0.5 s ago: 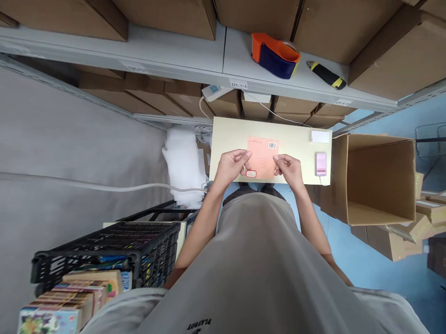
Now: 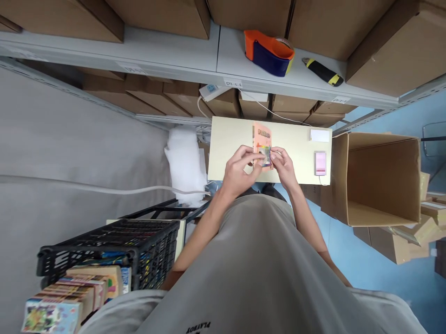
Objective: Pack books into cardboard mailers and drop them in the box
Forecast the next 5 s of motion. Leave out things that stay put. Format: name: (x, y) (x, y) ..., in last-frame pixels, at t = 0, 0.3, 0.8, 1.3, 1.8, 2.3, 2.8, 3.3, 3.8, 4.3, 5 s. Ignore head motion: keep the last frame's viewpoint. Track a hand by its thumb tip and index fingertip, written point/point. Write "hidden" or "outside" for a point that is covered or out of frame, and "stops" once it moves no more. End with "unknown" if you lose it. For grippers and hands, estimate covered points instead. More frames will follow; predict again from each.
small salmon-pink book: (262, 147) (278, 156) (251, 150) (233, 140) (225, 134) stops
white foam wrapping sheet: (185, 164) (185, 164) (185, 164) (185, 164) (185, 164) (185, 164) (181, 159) (170, 150) (200, 145) (251, 158) (264, 152)
left hand: (261, 161)/(265, 159) (288, 172)/(298, 170) (242, 157)/(240, 153) (219, 147)/(220, 143) (196, 157)/(199, 152) (192, 171)/(193, 169) (199, 171)/(197, 168) (186, 172)/(182, 171) (163, 153)/(171, 156) (239, 144)/(248, 151) (241, 153)/(239, 159)
right hand: (270, 154)/(269, 149) (273, 158)/(267, 158) (261, 159)/(261, 147) (230, 143)/(234, 140) (201, 144)/(206, 143) (195, 164)/(195, 162) (196, 164)/(196, 165) (163, 158)/(169, 159) (200, 155)/(200, 149) (262, 171)/(252, 161) (283, 160)/(283, 162)

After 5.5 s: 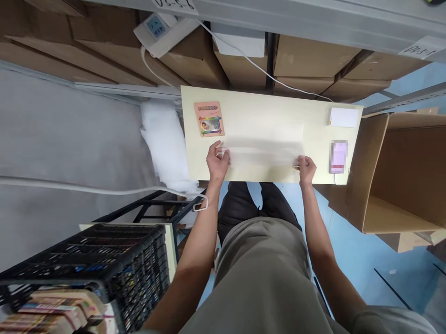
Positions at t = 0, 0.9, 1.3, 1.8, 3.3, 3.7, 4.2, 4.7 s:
small salmon-pink book: (209, 119) (209, 119) (207, 118) (220, 136) (244, 143) (244, 143) (247, 143) (251, 135)
white foam wrapping sheet: (263, 147) (258, 144) (256, 143) (256, 143) (264, 145) (267, 144) (269, 143) (273, 141)
left hand: (228, 151)/(222, 142) (231, 146)/(226, 134) (204, 125)/(201, 127) (210, 143)/(216, 145) (228, 149)/(224, 147) (234, 152)/(237, 151) (239, 150)/(242, 146) (254, 148)/(246, 137)
right hand: (298, 155)/(298, 158) (245, 148)/(252, 135) (215, 138)/(213, 132) (228, 143)/(233, 138) (250, 156)/(247, 150) (250, 156)/(248, 145) (254, 150)/(251, 143) (246, 140)/(247, 128)

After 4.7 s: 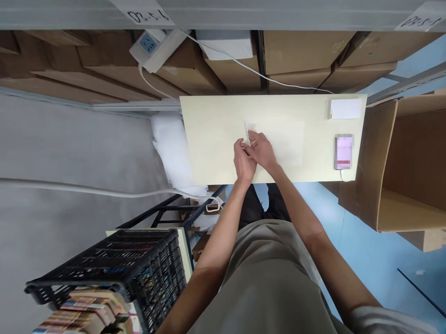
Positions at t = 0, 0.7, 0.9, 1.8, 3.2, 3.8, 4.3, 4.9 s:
small salmon-pink book: (249, 137) (264, 140) (264, 142) (281, 136) (213, 133) (206, 129) (206, 116) (206, 116)
white foam wrapping sheet: (272, 141) (272, 140) (269, 141) (281, 133) (213, 132) (206, 128) (206, 116) (206, 116)
left hand: (253, 150)/(244, 139) (269, 153)/(267, 141) (257, 151)/(254, 144) (288, 145)/(284, 140) unknown
right hand: (244, 143)/(245, 131) (274, 142)/(275, 131) (276, 145)/(274, 139) (286, 144)/(280, 145) (216, 135)/(218, 135) (197, 128)/(202, 125) (47, 212)/(76, 194) outside

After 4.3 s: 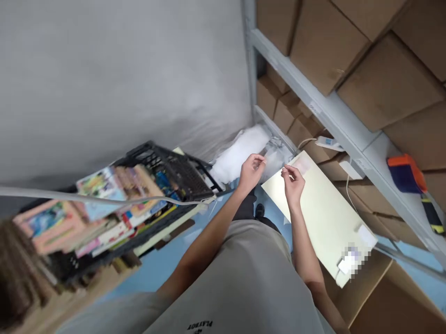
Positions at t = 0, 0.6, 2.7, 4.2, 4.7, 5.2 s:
brown cardboard mailer box: hidden hidden hidden (340, 225) (335, 217) (339, 220)
left hand: (265, 161)/(264, 162) (64, 306)/(84, 294) unknown
right hand: (285, 169)/(283, 167) (159, 248)/(166, 236) outside (354, 236)/(350, 227) (331, 232)/(334, 229) (344, 235)/(339, 232)

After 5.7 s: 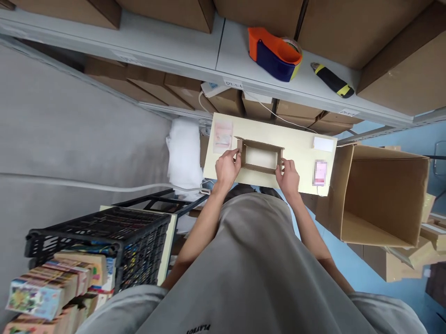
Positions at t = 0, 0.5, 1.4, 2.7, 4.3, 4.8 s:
left hand: (240, 155)/(240, 150) (255, 164)/(254, 156) (256, 141)/(250, 132) (250, 145)/(247, 138) (249, 140)/(249, 143) (247, 156)/(249, 146)
right hand: (278, 166)/(278, 159) (273, 161)/(275, 160) (283, 149)/(290, 146) (283, 149)/(286, 147) (284, 146)/(288, 146) (271, 164)/(278, 157)

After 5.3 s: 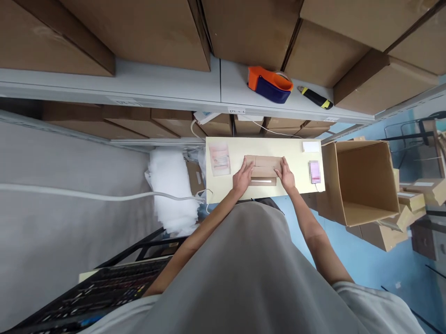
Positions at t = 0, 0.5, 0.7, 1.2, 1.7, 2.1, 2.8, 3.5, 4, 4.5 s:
orange and blue tape dispenser: (270, 84) (270, 84) (270, 84) (262, 97) (262, 153) (260, 177) (281, 177) (276, 148) (273, 156) (272, 162)
left hand: (254, 168)/(255, 163) (257, 161)/(256, 158) (264, 130)/(265, 125) (266, 128)/(261, 121) (256, 171)/(252, 166) (248, 172)/(247, 168) (252, 165)/(250, 167) (242, 155)/(240, 161) (242, 158)/(240, 162) (245, 163)/(244, 165)
right hand: (274, 168)/(278, 160) (276, 157)/(277, 153) (277, 115)/(274, 103) (265, 113)/(265, 106) (259, 170)/(251, 158) (263, 192)/(262, 183) (288, 188)/(287, 186) (276, 150)/(286, 152) (272, 159)/(280, 160) (270, 166)/(275, 165)

